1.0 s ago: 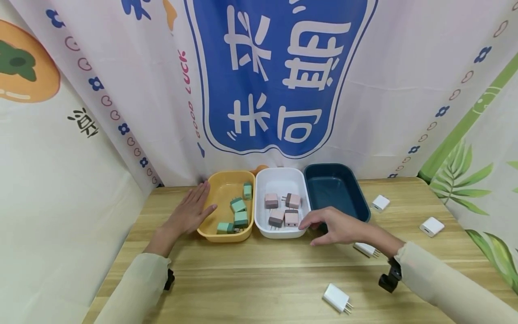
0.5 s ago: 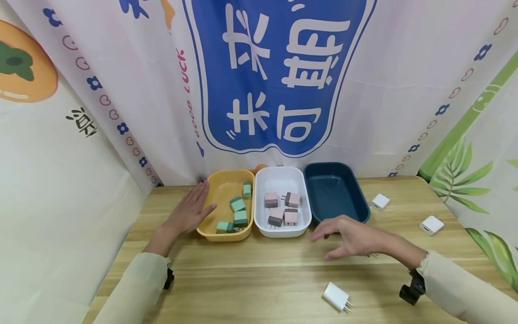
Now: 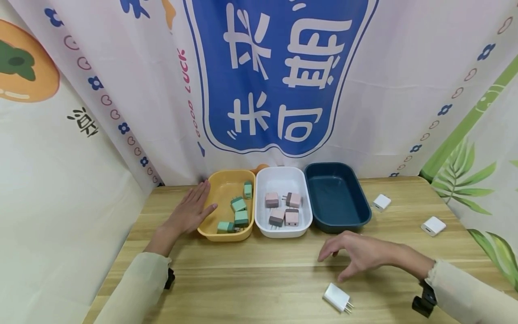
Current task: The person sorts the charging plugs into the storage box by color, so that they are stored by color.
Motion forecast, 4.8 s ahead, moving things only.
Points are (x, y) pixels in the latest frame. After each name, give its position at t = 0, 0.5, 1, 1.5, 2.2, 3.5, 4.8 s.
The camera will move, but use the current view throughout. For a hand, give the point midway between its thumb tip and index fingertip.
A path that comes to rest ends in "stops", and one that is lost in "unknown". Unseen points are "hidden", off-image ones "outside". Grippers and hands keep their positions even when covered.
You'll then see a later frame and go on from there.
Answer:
white charging plug: (337, 298) (337, 298) (337, 298) (336, 297) (333, 295) (320, 269) (321, 218)
right hand: (320, 270) (324, 286) (326, 291) (326, 297) (324, 295) (312, 267) (314, 219)

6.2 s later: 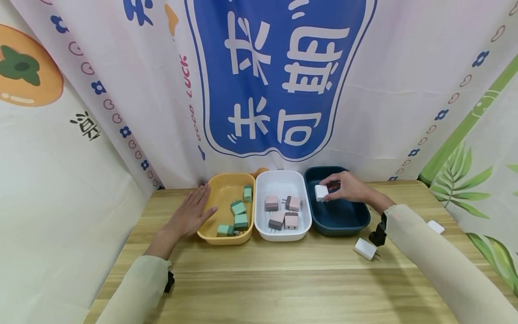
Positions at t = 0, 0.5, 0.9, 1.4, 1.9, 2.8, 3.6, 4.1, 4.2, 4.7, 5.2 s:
right hand: (314, 193) (313, 194) (312, 196) (311, 195) (311, 193) (320, 198) (340, 211) (354, 217) (356, 219) (366, 229) (368, 240)

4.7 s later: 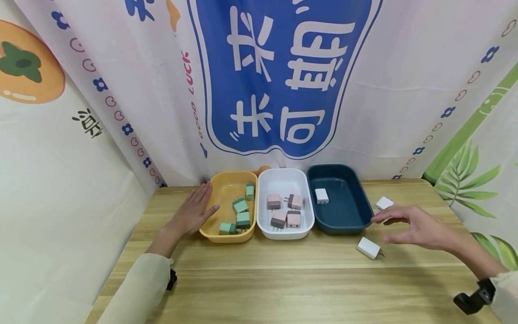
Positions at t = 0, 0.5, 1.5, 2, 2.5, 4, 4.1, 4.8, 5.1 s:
white charging plug: (369, 248) (369, 248) (369, 248) (368, 251) (368, 254) (364, 254) (364, 251) (361, 229) (355, 216)
right hand: (369, 229) (372, 240) (362, 246) (360, 250) (359, 252) (355, 254) (356, 251) (352, 229) (348, 216)

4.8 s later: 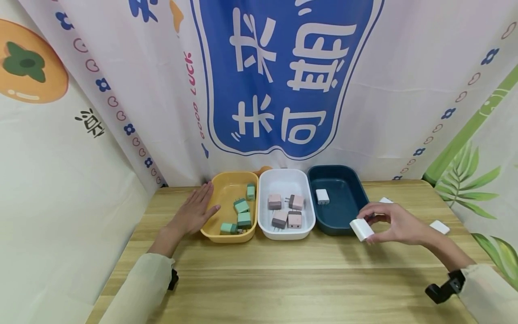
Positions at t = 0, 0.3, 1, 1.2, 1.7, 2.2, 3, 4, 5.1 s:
white charging plug: (362, 229) (356, 216) (350, 200) (348, 197) (342, 194) (337, 193) (333, 194) stops
right hand: (353, 229) (349, 217) (342, 201) (340, 198) (334, 196) (330, 193) (325, 194) (330, 188) (350, 187)

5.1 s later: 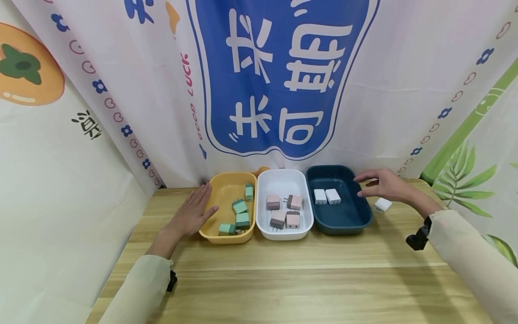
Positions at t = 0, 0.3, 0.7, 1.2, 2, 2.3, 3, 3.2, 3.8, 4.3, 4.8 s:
white charging plug: (383, 205) (383, 205) (383, 205) (383, 205) (382, 206) (383, 206) (385, 209) (386, 210) (387, 202) (383, 195) (376, 190)
right hand: (348, 187) (355, 188) (363, 190) (369, 197) (371, 206) (371, 208) (374, 211) (374, 212) (376, 205) (372, 195) (366, 191)

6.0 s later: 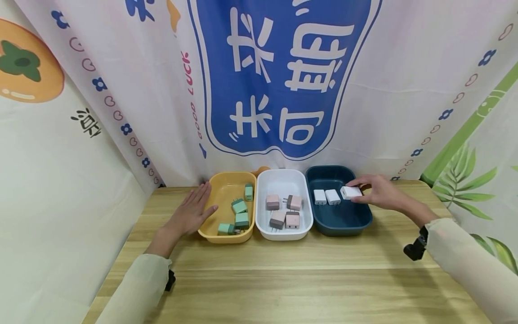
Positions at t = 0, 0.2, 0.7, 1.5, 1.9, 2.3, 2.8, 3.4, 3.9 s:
white charging plug: (351, 193) (347, 194) (339, 199) (331, 207) (329, 210) stops
right hand: (341, 194) (338, 196) (329, 199) (322, 208) (321, 211) (319, 212) (320, 207) (330, 202) (343, 200)

